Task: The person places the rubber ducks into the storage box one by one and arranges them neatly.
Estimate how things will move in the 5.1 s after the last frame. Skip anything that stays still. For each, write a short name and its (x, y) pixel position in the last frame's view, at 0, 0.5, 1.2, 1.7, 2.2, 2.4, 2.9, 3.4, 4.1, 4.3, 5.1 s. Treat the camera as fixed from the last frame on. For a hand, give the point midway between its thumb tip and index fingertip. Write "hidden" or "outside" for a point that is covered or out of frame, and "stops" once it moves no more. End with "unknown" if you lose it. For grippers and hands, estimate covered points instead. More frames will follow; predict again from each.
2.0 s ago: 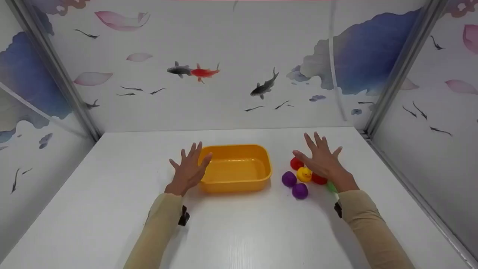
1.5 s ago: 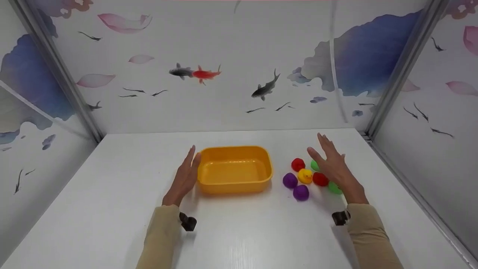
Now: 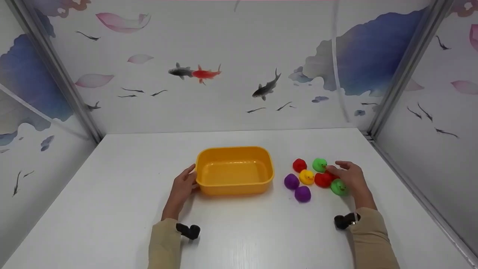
red rubber duck: (330, 174) (331, 171) (333, 167) (323, 161) (309, 158) (302, 158) (287, 160) (281, 162) (258, 159) (251, 159) (232, 159)
right hand: (333, 164) (333, 168) (334, 164) (325, 157) (311, 155) (305, 154) (289, 158) (284, 159) (262, 158) (255, 158) (236, 158)

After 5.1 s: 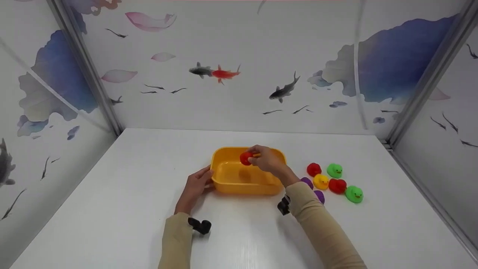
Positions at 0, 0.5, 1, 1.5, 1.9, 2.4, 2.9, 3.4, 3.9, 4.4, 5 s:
red rubber duck: (246, 158) (237, 163) (228, 167) stops
right hand: (251, 158) (241, 163) (233, 165) (234, 165) (234, 163) (236, 163) (256, 157) (274, 152) (304, 147) (329, 149) (341, 162)

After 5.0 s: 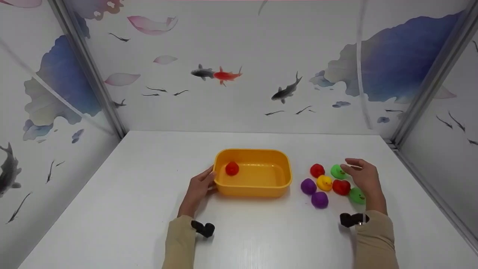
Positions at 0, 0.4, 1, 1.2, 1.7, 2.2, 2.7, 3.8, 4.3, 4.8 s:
green rubber duck: (338, 172) (338, 172) (338, 172) (338, 172) (339, 171) (339, 169) (335, 160) (309, 152) (292, 154) (272, 152)
right hand: (345, 162) (348, 167) (344, 167) (343, 168) (342, 169) (342, 166) (337, 158) (311, 150) (293, 152) (274, 150)

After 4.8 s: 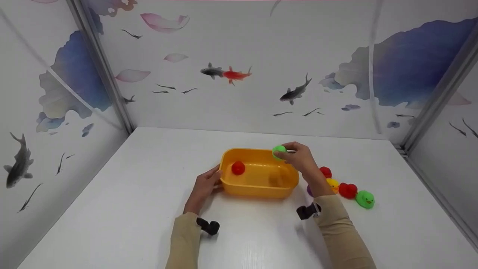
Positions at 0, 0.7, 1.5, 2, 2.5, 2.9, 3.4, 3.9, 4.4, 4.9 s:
green rubber duck: (279, 152) (258, 154) (251, 164) (252, 166) stops
right hand: (281, 151) (260, 153) (253, 162) (254, 165) (254, 166) (257, 165) (264, 158) (281, 156) (305, 150) (326, 149)

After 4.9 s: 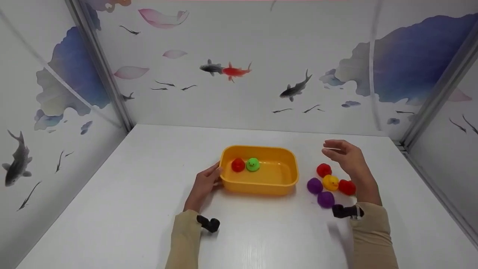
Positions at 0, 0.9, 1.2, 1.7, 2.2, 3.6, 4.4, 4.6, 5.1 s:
red rubber duck: (323, 170) (323, 170) (323, 170) (323, 170) (323, 170) (302, 155) (278, 157) (275, 157) (267, 162)
right hand: (327, 146) (328, 158) (328, 161) (328, 166) (328, 168) (307, 152) (282, 155) (278, 155) (270, 159)

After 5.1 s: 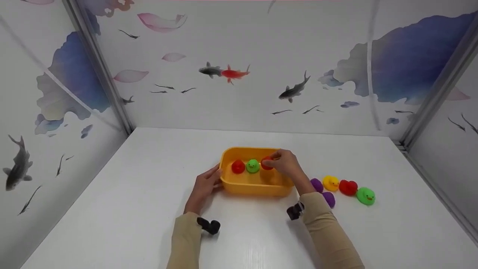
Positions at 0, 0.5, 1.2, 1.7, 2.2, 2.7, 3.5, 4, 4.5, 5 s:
right hand: (270, 161) (270, 163) (269, 165) (278, 158) (304, 157) (319, 161) (320, 176) (317, 181) stops

